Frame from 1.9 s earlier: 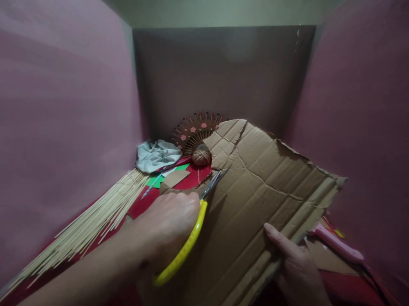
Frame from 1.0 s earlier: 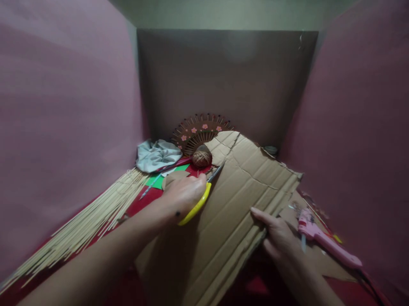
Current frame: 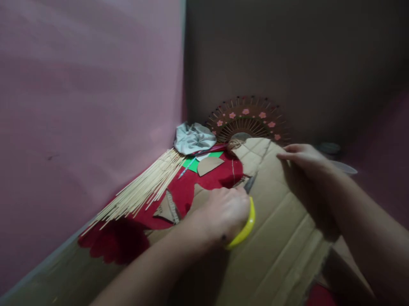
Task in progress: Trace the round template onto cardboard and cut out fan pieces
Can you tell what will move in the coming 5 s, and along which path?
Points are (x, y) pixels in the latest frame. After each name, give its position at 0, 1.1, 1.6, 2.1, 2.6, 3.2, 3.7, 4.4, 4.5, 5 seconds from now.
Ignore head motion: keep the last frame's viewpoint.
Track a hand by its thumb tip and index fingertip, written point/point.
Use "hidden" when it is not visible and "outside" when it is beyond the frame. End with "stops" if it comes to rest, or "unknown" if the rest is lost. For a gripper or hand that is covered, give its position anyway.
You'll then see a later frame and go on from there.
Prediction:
scissors with yellow and red handles: (247, 197) (228, 203) (226, 202) (230, 201) (234, 201) (238, 195) (238, 194) (239, 192) (238, 192) (232, 189)
large cardboard sheet: (256, 234) (230, 238) (230, 242) (233, 244) (234, 250) (217, 242) (218, 244) (216, 245) stops
left hand: (235, 216)/(238, 206) (225, 216)/(221, 213) (224, 224)/(222, 222) unknown
right hand: (275, 155)/(277, 155) (262, 164)/(264, 164) (259, 166)/(264, 168) (264, 166)/(269, 168) (262, 170)/(269, 171) (268, 172)/(274, 174) (268, 173)/(273, 175) (271, 173)/(275, 176) stops

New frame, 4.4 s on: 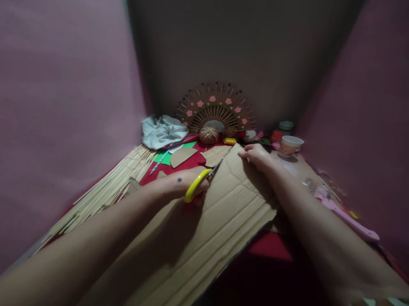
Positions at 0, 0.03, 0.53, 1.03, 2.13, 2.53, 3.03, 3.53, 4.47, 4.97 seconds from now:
scissors with yellow and red handles: (207, 175) (207, 175) (201, 173) (201, 167) (199, 164) (204, 163) (200, 163) (204, 162) (209, 161) (175, 156)
large cardboard sheet: (195, 227) (195, 227) (193, 225) (193, 219) (196, 218) (198, 220) (199, 221) (209, 214) (210, 208) (211, 205)
small creased cardboard piece: hidden hidden hidden hidden hidden hidden hidden hidden (223, 131) (236, 129)
left hand: (204, 193)/(207, 196) (204, 192)/(208, 195) (210, 186)/(203, 191) (215, 178)/(203, 182) (206, 175)/(208, 177) (212, 174)/(211, 177) (209, 171)/(211, 176) (205, 185)/(207, 197) (214, 176)/(205, 184) (180, 163)/(176, 165)
right hand: (238, 154)/(241, 155) (238, 154)/(241, 155) (239, 154)/(243, 155) (239, 151)/(243, 153) (240, 147)/(244, 149) (240, 147)/(246, 150) (241, 146)/(248, 148) (246, 136)/(234, 136) (248, 132)/(233, 127) (250, 136)/(242, 124)

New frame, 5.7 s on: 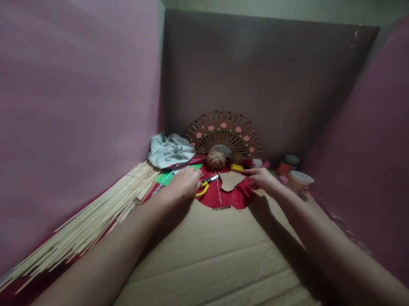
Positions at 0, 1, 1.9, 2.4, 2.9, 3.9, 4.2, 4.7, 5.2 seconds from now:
scissors with yellow and red handles: (204, 184) (206, 196) stops
large cardboard sheet: (220, 253) (225, 273) (159, 180) (124, 145) (131, 147) (135, 147) stops
small creased cardboard piece: (231, 179) (231, 179) (231, 179) (231, 179) (231, 179) (231, 179) (231, 180) (241, 180) (238, 184)
left hand: (201, 183)/(198, 179) (192, 209)/(189, 210) (106, 151)/(105, 161) (116, 114)/(95, 111) (139, 129)/(139, 123) unknown
right hand: (245, 178)/(240, 171) (249, 222)/(260, 215) (283, 163)/(273, 160) (234, 201)/(230, 202) (235, 207)/(230, 207) (237, 204)/(232, 205) (247, 198)/(245, 194) (260, 184)/(254, 189) (250, 191)/(247, 190)

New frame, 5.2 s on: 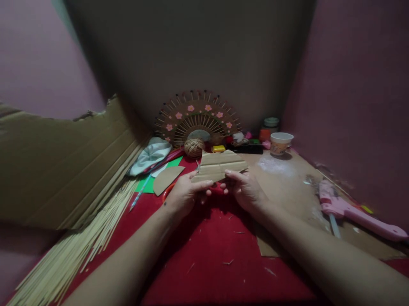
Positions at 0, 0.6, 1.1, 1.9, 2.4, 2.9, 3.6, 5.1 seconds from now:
scissors with yellow and red handles: (197, 171) (197, 171) (197, 171) (180, 168) (197, 179) (198, 186) (201, 194) (205, 197)
small creased cardboard piece: (219, 167) (214, 167) (224, 200) (224, 193) (218, 203) (223, 175) (223, 186) (224, 191)
left hand: (214, 182)/(210, 173) (202, 175)/(201, 174) (196, 179)/(192, 182) (197, 181)/(190, 182) (206, 191)/(197, 191) unknown
right hand: (227, 171)/(224, 171) (225, 173)/(220, 169) (218, 190)/(214, 182) (226, 174)/(229, 166) (221, 177)/(215, 175) (235, 160)/(234, 158) (230, 165)/(229, 166) (232, 163)/(231, 171)

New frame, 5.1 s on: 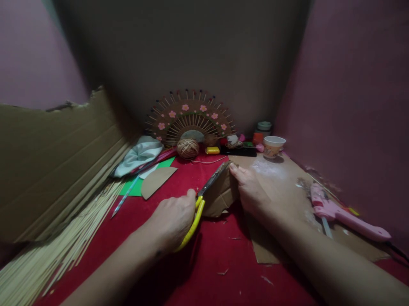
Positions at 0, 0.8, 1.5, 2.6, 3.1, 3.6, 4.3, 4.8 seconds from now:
scissors with yellow and red handles: (199, 201) (200, 201) (200, 200) (200, 197) (203, 196) (193, 179) (192, 186) (193, 185)
small creased cardboard piece: (219, 194) (220, 196) (220, 199) (219, 204) (220, 208) (215, 211) (216, 197) (218, 195)
left hand: (189, 218)/(193, 207) (202, 207)/(193, 208) (206, 207)/(193, 207) (209, 205)/(197, 213) (211, 202)/(199, 211) (210, 198)/(200, 194) (198, 200)/(188, 201) (203, 206)/(195, 200)
right hand: (229, 164)/(227, 173) (229, 166)/(228, 175) (224, 170)/(224, 175) (222, 175)/(221, 179) (221, 176)/(222, 182) (218, 179)/(217, 186) (224, 175)/(223, 172) (226, 172)/(227, 172)

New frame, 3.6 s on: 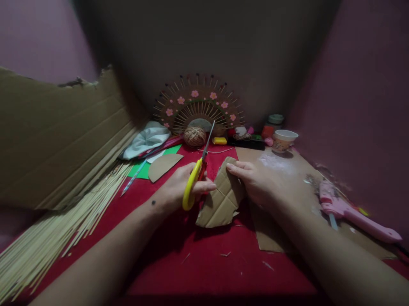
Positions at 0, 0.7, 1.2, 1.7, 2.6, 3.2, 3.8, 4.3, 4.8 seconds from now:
scissors with yellow and red handles: (200, 165) (198, 172) (200, 170) (201, 176) (204, 184) (204, 185) (205, 184) (201, 183) (205, 187)
small creased cardboard piece: (221, 197) (223, 184) (224, 182) (225, 170) (230, 175) (229, 177) stops
left hand: (217, 185)/(206, 180) (205, 186)/(194, 186) (209, 192)/(201, 186) unknown
right hand: (226, 166)/(225, 174) (233, 163)/(232, 160) (234, 161)/(235, 161) (242, 149)/(241, 152) (240, 153)/(240, 157) (239, 154)/(239, 159) stops

